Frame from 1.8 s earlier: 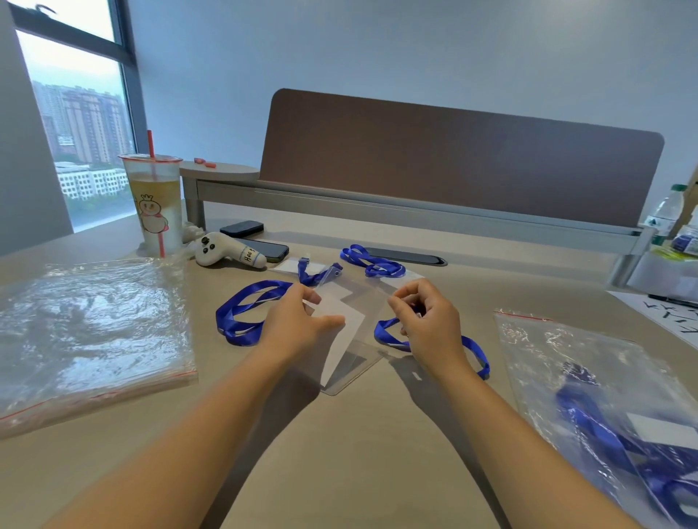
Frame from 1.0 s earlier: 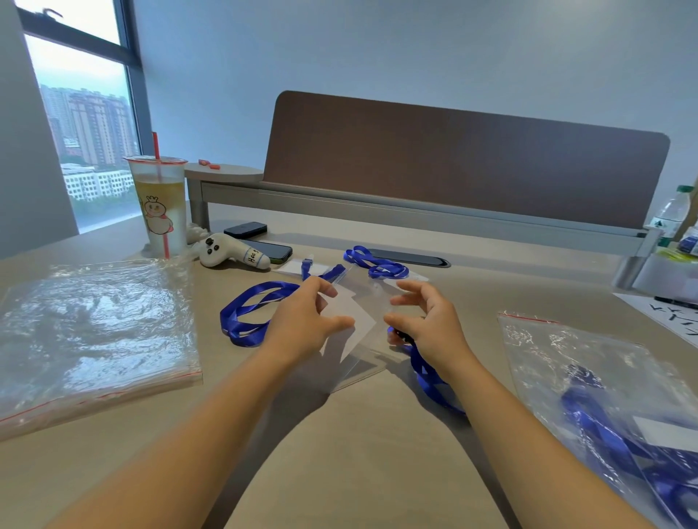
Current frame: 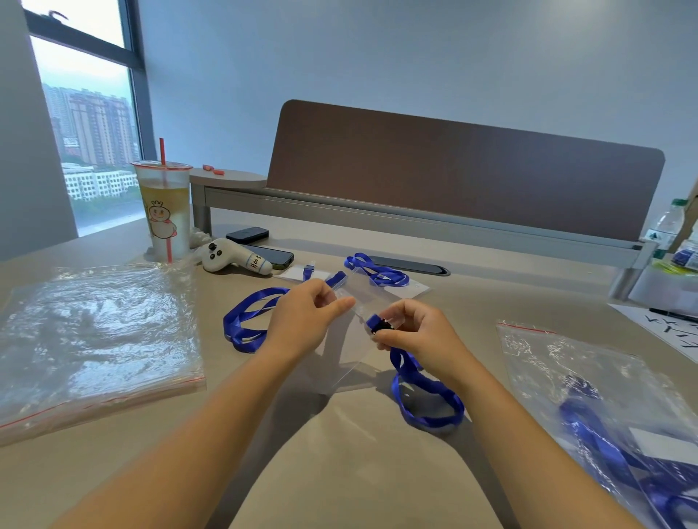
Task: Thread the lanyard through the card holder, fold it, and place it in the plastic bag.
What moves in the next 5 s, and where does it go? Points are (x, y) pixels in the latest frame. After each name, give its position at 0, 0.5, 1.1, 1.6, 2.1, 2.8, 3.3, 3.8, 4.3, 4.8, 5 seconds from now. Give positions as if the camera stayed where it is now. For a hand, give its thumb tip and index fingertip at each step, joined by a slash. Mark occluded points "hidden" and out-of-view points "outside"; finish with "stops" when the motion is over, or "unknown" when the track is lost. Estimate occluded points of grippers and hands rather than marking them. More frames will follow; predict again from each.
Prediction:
clear card holder with white card: (344, 333) (308, 309) (301, 336) (295, 370) (300, 337) (286, 314) (271, 313) (283, 360) (287, 337) (286, 315) (285, 312)
blue lanyard: (418, 384) (402, 358) (392, 341) (385, 333) (385, 324) (375, 322) (359, 316) (351, 340) (342, 311) (334, 288) (333, 287)
left hand: (351, 292)/(340, 304) (316, 258)/(314, 267) (335, 306)/(335, 308) (335, 332)/(341, 326) (324, 299)/(333, 277) (302, 263)/(303, 237) (289, 255)/(297, 242) (319, 321)/(342, 311) (322, 303)/(324, 293) (313, 266)/(312, 256) (314, 264)/(317, 257)
right hand: (368, 329)/(373, 318) (371, 321)/(363, 322) (368, 306)/(369, 311) (371, 302)/(361, 302) (351, 285)/(344, 292) (350, 289)/(340, 302) (358, 316)/(346, 324) (347, 312)/(355, 316) (341, 283)/(330, 280) (337, 281)/(335, 282) (331, 282)/(343, 284)

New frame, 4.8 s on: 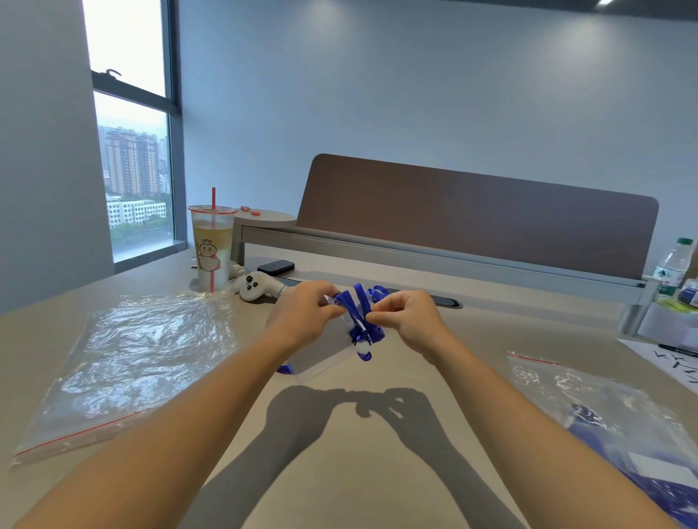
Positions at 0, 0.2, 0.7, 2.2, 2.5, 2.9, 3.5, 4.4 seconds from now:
clear card holder with white card: (322, 340) (322, 338) (317, 335) (204, 336) (200, 322) (162, 352) (163, 338) (131, 368)
blue lanyard: (362, 319) (363, 317) (359, 314) (250, 330) (255, 318) (209, 332) (178, 303) (150, 330)
clear zip bag with red seal: (142, 362) (142, 362) (142, 362) (161, 357) (165, 357) (159, 360) (154, 351) (146, 336)
left hand: (346, 299)/(343, 291) (347, 298)/(348, 291) (345, 304)/(348, 300) (85, 384)/(107, 377) (94, 389)/(125, 358) (114, 380)/(136, 321) (144, 338)/(163, 272) (120, 273)/(134, 237)
right hand: (365, 313)/(363, 313) (361, 313)/(372, 315) (346, 334)/(344, 322) (254, 336)/(257, 324) (255, 323)/(259, 309) (231, 327)/(225, 305) (209, 291)/(199, 258) (217, 302)/(228, 299)

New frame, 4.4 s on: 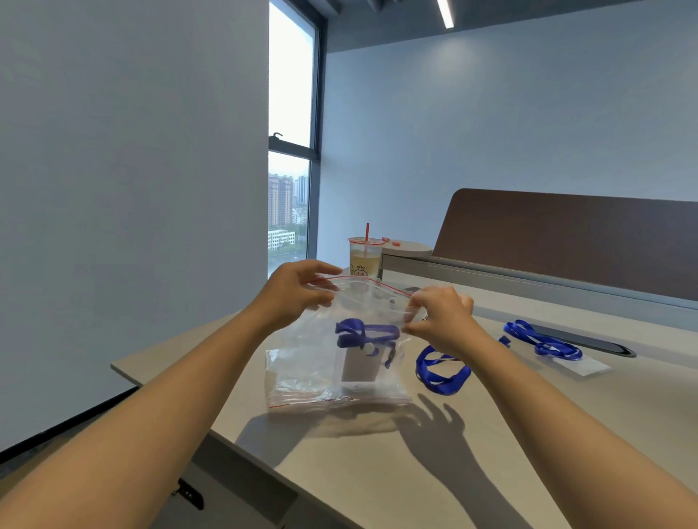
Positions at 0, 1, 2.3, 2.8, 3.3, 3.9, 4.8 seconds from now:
clear card holder with white card: (362, 360) (363, 352) outside outside outside outside hidden
blue lanyard: (366, 335) (364, 323) outside outside outside outside outside
clear zip bag with red seal: (347, 340) (347, 321) outside outside outside outside outside
left hand: (335, 291)/(341, 265) (320, 297)/(320, 297) outside outside outside (687, 453)/(658, 408) (486, 401)/(482, 384)
right hand: (393, 319)/(401, 318) (389, 304)/(390, 312) outside outside outside outside (488, 375)/(492, 373)

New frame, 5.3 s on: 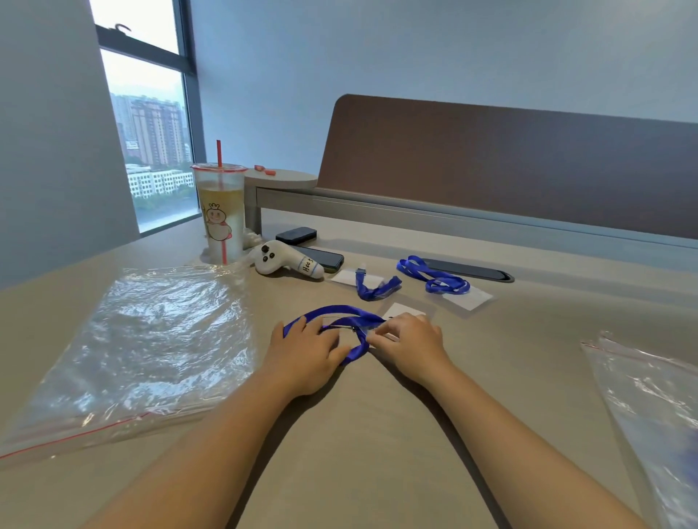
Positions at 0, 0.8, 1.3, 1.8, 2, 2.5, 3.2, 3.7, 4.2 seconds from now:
blue lanyard: (336, 329) (327, 336) (350, 342) (352, 344) (359, 346) (362, 352) (385, 380) stops
clear card holder with white card: (404, 315) (404, 315) (404, 315) (404, 315) (404, 315) (404, 315) (401, 321) (410, 328) (419, 332)
left hand: (346, 343)/(341, 342) (336, 341)/(314, 341) (351, 356)/(327, 343) (363, 374)/(328, 335) (358, 373)/(328, 330) (360, 369)/(327, 344) (416, 328)/(376, 315) (414, 358)/(372, 330) (420, 361)/(377, 311)
right hand: (364, 328)/(368, 329) (362, 322)/(363, 326) (389, 334)/(398, 331) (391, 328)/(389, 330) (399, 322)/(402, 327) (458, 316)/(467, 316) (472, 322)/(455, 305) (455, 333)/(454, 320) (460, 330)/(457, 318)

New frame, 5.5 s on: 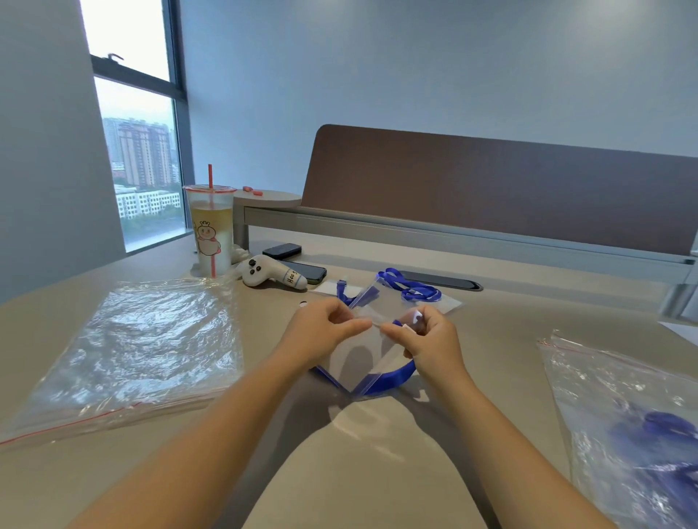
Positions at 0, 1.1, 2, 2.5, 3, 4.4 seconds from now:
blue lanyard: (382, 376) (374, 359) (359, 355) (357, 337) (356, 335) (360, 348)
clear card holder with white card: (362, 344) (318, 333) (298, 393) (289, 362) (290, 354) (291, 369)
left hand: (372, 318)/(359, 321) (329, 274)/(335, 291) (347, 367)/(328, 364) (327, 314)/(326, 301) (317, 303)/(323, 298) (330, 323)/(338, 328)
right hand: (378, 318)/(393, 320) (366, 331)/(363, 323) (348, 315)/(345, 315) (335, 307)/(340, 301) (344, 303)/(344, 305) (356, 306)/(358, 313)

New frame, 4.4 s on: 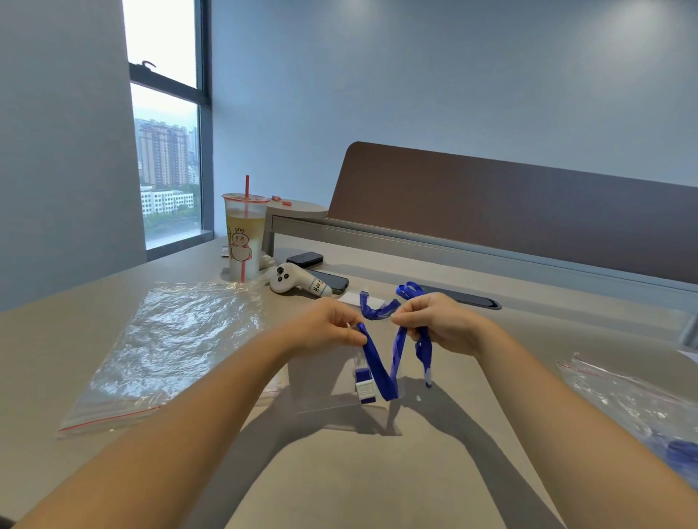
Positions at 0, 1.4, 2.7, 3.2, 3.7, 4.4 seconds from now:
blue lanyard: (393, 360) (375, 317) (316, 332) (298, 326) (307, 309) (247, 299)
clear card holder with white card: (327, 376) (333, 346) (277, 337) (256, 329) (261, 308) (234, 329)
clear zip bag with red seal: (174, 349) (174, 349) (174, 349) (184, 356) (181, 362) (171, 364)
left hand: (365, 335)/(372, 340) (359, 293)/(358, 289) (176, 389)/(173, 359) (112, 393)/(138, 376) (116, 378)/(148, 360) (164, 354)/(174, 295)
right hand: (389, 320)/(393, 326) (370, 317)/(387, 311) (305, 346)/(303, 333) (287, 339)/(287, 325) (294, 322)/(295, 308) (250, 317)/(252, 272)

